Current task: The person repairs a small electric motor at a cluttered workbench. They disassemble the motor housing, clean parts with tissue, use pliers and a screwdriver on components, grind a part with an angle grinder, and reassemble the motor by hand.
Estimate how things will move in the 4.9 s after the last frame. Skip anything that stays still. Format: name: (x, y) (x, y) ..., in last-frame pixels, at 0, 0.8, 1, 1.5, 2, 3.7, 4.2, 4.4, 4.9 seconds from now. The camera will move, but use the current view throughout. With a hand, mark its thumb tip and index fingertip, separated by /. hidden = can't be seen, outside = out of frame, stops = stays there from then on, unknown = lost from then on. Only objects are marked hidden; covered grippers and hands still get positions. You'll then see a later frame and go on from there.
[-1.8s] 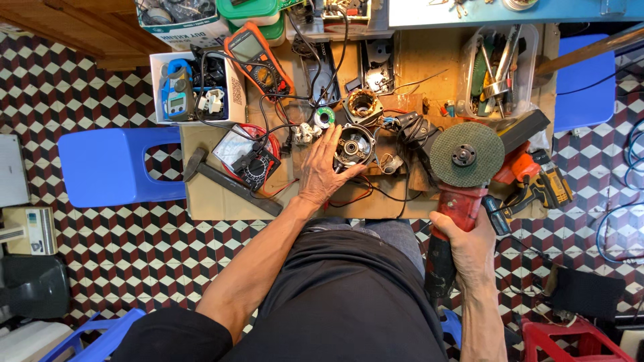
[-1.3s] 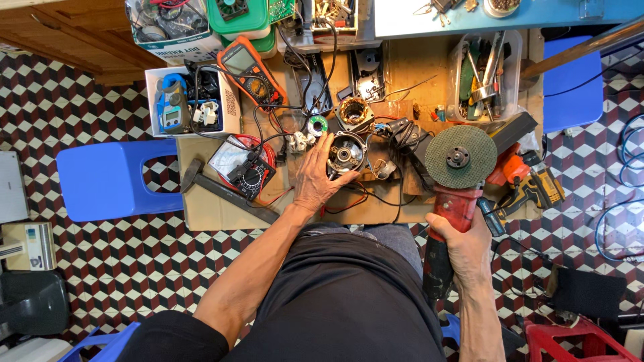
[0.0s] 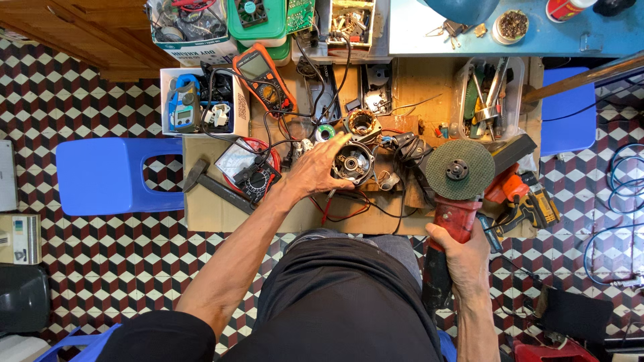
red angle grinder: (453, 219) (452, 219) (453, 220) (452, 220) (472, 237) (574, 112) (565, 118) stops
left hand: (353, 188)/(350, 130) (364, 183)/(346, 138) (370, 183)/(342, 139) (363, 185)/(348, 135) (360, 184)/(347, 138) (439, 238)/(410, 214) (469, 214)/(454, 196) (404, 212)/(393, 199) (301, 179)/(292, 168)
right hand: (432, 225)/(445, 217) (430, 225)/(444, 217) (432, 227)/(445, 219) (431, 228)/(444, 220) (455, 244)/(469, 236) (569, 101)/(571, 95) (616, 132)/(633, 120) (602, 154)/(617, 137) (578, 206)/(599, 195)

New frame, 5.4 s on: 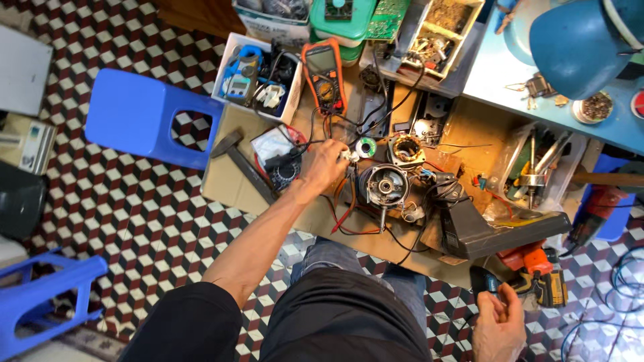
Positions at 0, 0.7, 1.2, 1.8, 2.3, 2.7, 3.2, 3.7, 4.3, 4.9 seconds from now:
crumpled white tissue: (348, 156) (357, 161) (392, 138) (434, 128) (451, 131) (441, 133) (440, 121) (432, 112) stops
small torn piece of white tissue: hidden hidden hidden hidden hidden hidden (498, 133) (433, 175) (395, 199) (398, 199)
left hand: (349, 158)/(348, 145) (339, 150)/(343, 147) (380, 122)/(383, 117) (405, 85)/(400, 82) (462, 121)/(465, 109) (451, 119)/(450, 116) (443, 103)/(438, 107) (420, 151)/(420, 137) (382, 193)/(383, 191) (386, 150)/(388, 143)
right hand: (482, 294)/(502, 286) (374, 168)/(374, 157) (412, 158)/(413, 149) (494, 143)/(493, 139) (473, 130)/(467, 122) (452, 123)/(453, 121) (498, 124)/(502, 118) (437, 177)/(439, 163) (402, 202)/(401, 198) (406, 201)/(405, 195)

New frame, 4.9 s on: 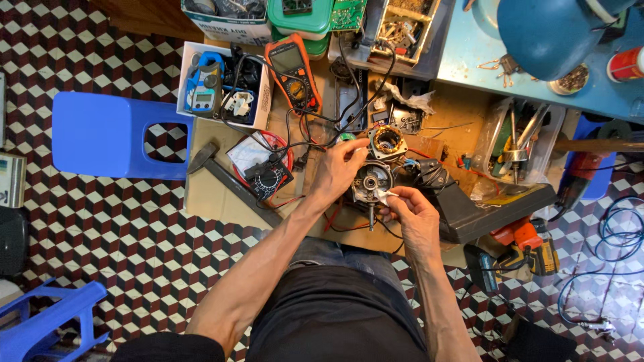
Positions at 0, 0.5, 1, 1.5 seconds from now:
small torn piece of white tissue: (383, 196) (399, 193) (392, 192) (390, 194)
left hand: (366, 148)/(367, 139) (395, 192)/(396, 184) (383, 181)/(387, 174) (389, 180)/(391, 181)
right hand: (392, 197)/(390, 190) (400, 196)/(407, 182) (403, 193)/(400, 190) (398, 195)/(398, 194)

